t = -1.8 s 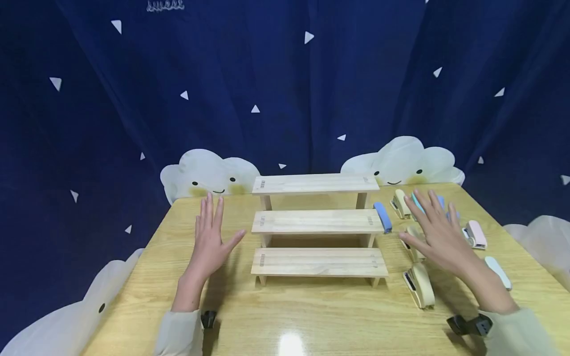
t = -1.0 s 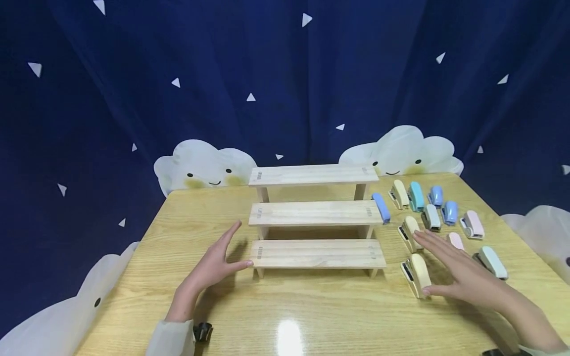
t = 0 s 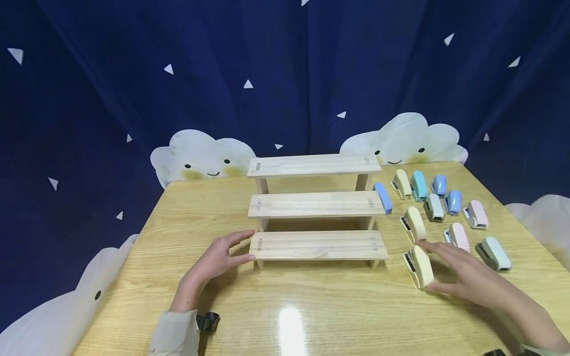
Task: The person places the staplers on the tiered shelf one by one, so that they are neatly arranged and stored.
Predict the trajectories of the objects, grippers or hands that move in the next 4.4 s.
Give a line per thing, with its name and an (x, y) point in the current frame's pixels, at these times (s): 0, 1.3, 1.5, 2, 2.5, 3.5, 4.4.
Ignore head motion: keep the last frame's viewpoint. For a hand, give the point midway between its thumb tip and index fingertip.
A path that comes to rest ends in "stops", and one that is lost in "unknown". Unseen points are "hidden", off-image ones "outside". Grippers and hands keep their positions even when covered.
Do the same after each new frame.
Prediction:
cream stapler: (420, 266) (409, 227) (397, 214) (359, 184) (321, 162) (275, 156) (268, 155)
right hand: (421, 264) (415, 227) (404, 212) (362, 182) (325, 163) (276, 157) (269, 155)

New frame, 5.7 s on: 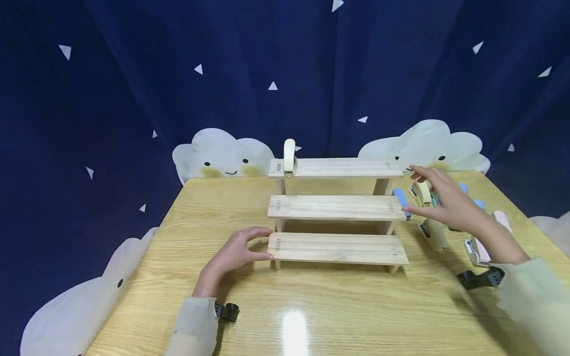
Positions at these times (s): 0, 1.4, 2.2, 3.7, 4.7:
cream stapler: (435, 233) (433, 232) (439, 216) (373, 161) (325, 157)
right hand: (407, 187) (437, 231) (444, 217) (381, 160) (330, 156)

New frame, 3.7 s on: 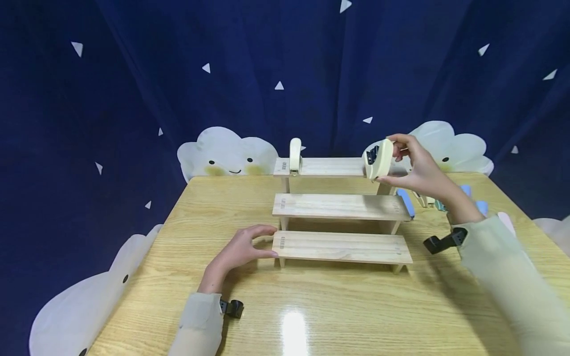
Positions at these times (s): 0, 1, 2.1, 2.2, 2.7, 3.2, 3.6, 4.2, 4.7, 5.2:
cream stapler: (379, 160) (332, 156) (325, 157) stops
right hand: (386, 160) (335, 156) (326, 157) (327, 156) (367, 151) (414, 168) (412, 190) (405, 201) (407, 204) (412, 207)

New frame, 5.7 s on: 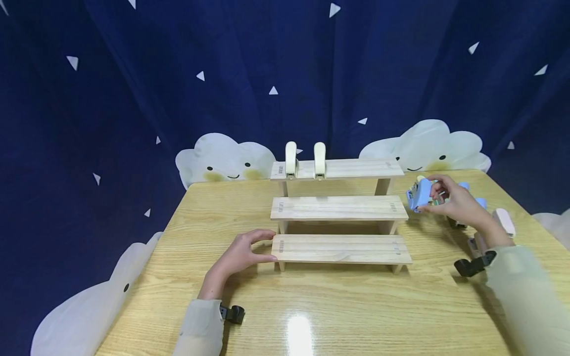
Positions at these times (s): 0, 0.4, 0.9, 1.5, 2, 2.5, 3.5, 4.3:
blue stapler: (419, 195) (431, 174) (400, 159) (364, 158) (355, 159) stops
right hand: (425, 194) (436, 173) (406, 159) (370, 157) (360, 158) (356, 157) (390, 146) (425, 175)

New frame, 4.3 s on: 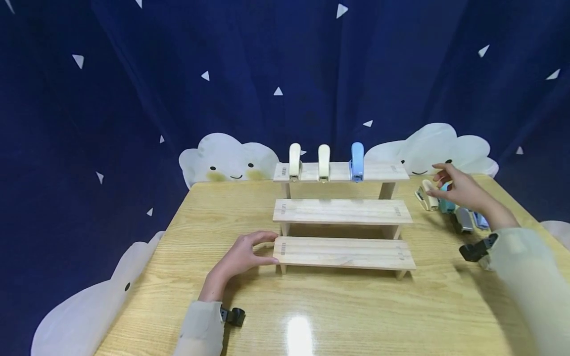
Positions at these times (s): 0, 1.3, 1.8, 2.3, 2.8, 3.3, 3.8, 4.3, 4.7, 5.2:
cream stapler: (427, 195) (426, 195) (426, 199) (429, 189) (432, 168) (408, 158) (391, 160) stops
right hand: (430, 180) (428, 194) (428, 198) (434, 189) (437, 169) (413, 159) (394, 161) (391, 161) (390, 161) (405, 155)

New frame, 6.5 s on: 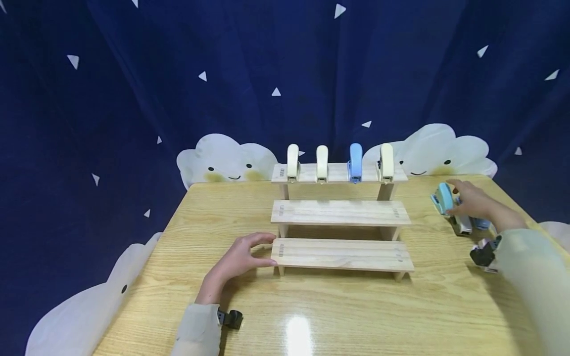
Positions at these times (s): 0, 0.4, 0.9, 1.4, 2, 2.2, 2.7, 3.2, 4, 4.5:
turquoise stapler: (444, 198) (443, 197) (441, 201) (442, 199) (446, 194) (445, 193) (410, 195) (354, 197) (301, 205) (292, 206)
right hand: (448, 196) (446, 197) (443, 200) (446, 198) (453, 194) (453, 193) (419, 195) (360, 196) (303, 205) (293, 204)

